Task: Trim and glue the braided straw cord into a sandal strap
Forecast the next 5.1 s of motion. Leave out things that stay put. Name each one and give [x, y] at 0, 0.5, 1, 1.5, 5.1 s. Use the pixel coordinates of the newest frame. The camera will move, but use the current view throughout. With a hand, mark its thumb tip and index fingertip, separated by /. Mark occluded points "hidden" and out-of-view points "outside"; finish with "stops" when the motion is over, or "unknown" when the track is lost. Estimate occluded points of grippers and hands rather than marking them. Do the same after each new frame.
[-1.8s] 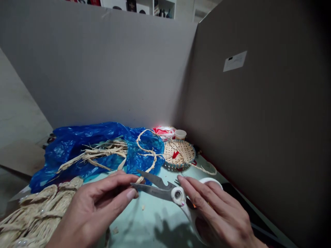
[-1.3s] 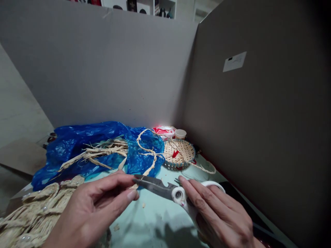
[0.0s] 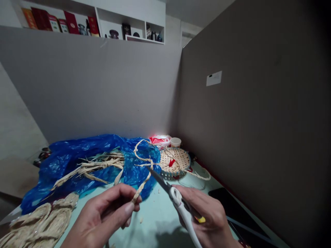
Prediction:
white-handled scissors: [175, 196] [170, 192] [154, 239] outside [172, 200]
braided straw cord: [137, 195] [121, 177] [121, 179] [117, 195] [134, 188]
left hand: [138, 197]/[137, 202] [128, 182]/[131, 177] [123, 180]/[130, 186] [119, 199]/[130, 204] [139, 201]/[135, 194]
right hand: [183, 204]/[174, 193] [169, 211]/[165, 196] [161, 240]/[155, 232] [164, 243]/[159, 239] [192, 203]/[177, 181]

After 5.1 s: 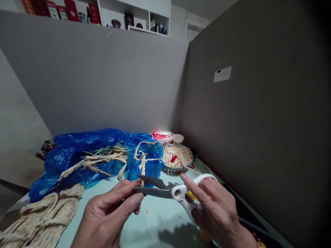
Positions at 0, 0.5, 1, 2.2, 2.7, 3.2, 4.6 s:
braided straw cord: [143, 180] hidden hidden [139, 178] [140, 184] [143, 187] [133, 178]
right hand: [197, 196]/[184, 176] [199, 197]/[183, 177] [197, 195]/[184, 178] [198, 201]/[180, 179] [195, 203]/[177, 178] [191, 196]/[180, 179] unknown

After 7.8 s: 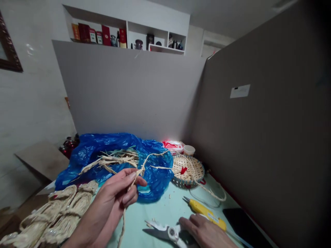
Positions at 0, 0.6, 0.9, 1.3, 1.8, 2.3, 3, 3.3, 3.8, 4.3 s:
white-handled scissors: [173, 234] [161, 232] stops
braided straw cord: [139, 173] [144, 192] [142, 228] outside outside outside outside outside outside outside
left hand: [137, 171]/[140, 178] [144, 194]/[145, 190] [138, 237]/[142, 229] outside outside outside outside outside outside outside
right hand: [192, 242]/[183, 234] [178, 217]/[170, 205] [166, 241]/[163, 224] outside outside outside outside outside/[174, 233] outside/[171, 230] outside/[170, 238]

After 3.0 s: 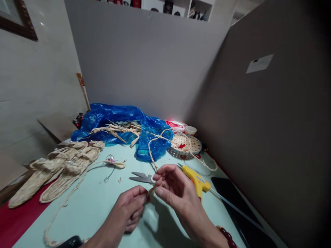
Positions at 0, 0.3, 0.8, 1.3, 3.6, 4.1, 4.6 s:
braided straw cord: [152, 191] [154, 193] [156, 197] [157, 202] [162, 188] [158, 194] [154, 201]
left hand: [151, 190]/[145, 201] [153, 194]/[148, 203] [157, 198]/[149, 208] [158, 204]/[147, 214] unknown
right hand: [153, 191]/[157, 179] [159, 185]/[164, 173] [158, 188]/[162, 171] [159, 194]/[160, 177] [167, 178]/[167, 192] [173, 184]/[180, 197] [165, 202]/[171, 209]

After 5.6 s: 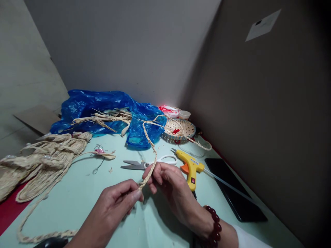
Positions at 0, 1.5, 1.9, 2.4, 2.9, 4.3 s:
white-handled scissors: [146, 166] [146, 166] [146, 166] [151, 161] [149, 171] [155, 160]
braided straw cord: [143, 184] [117, 169] [112, 163] [104, 158] [103, 162] [110, 161]
left hand: [142, 188]/[139, 204] [116, 170]/[119, 183] [110, 164]/[117, 173] [100, 160]/[107, 165] [99, 166]/[105, 163] [106, 166]/[111, 172]
right hand: [159, 178]/[163, 185] [170, 172]/[163, 167] [168, 170]/[156, 164] [173, 170]/[168, 162] [172, 176]/[151, 159] [172, 170]/[157, 154]

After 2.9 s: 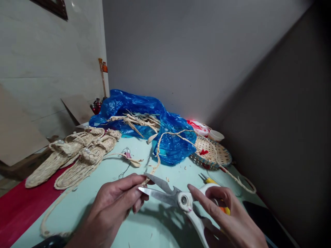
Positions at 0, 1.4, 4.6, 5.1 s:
white-handled scissors: [185, 201] [192, 189] [195, 184] [193, 186]
braided straw cord: [147, 180] [148, 177] hidden [160, 203]
left hand: [146, 185]/[147, 181] [147, 183]/[147, 190] unknown
right hand: [212, 218]/[192, 188] [211, 209]/[198, 184] [188, 201]/[188, 199] [187, 208]/[183, 192]

